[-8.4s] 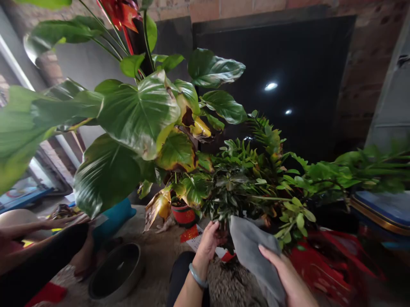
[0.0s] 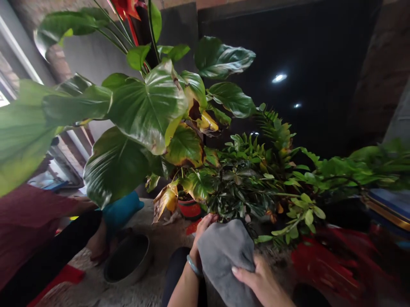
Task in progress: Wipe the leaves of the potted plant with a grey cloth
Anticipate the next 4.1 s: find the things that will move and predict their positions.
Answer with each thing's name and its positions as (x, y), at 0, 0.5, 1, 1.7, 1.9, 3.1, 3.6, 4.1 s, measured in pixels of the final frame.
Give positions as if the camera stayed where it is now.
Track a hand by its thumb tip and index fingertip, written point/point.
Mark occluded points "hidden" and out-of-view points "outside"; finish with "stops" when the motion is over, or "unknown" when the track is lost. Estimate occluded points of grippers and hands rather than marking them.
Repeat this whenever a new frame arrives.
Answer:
grey cloth: (227, 258) (231, 249) (230, 248) (234, 255) (226, 253) hidden hidden (226, 226)
right hand: (237, 266)/(237, 257) (235, 256)/(235, 252) (233, 266)/(236, 262) (242, 270)/(232, 271) (256, 237)/(254, 234) unknown

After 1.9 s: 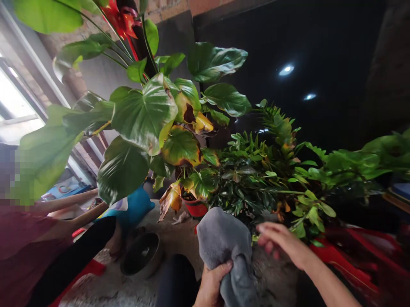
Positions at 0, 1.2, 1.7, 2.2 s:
grey cloth: (226, 249) hidden hidden (225, 223)

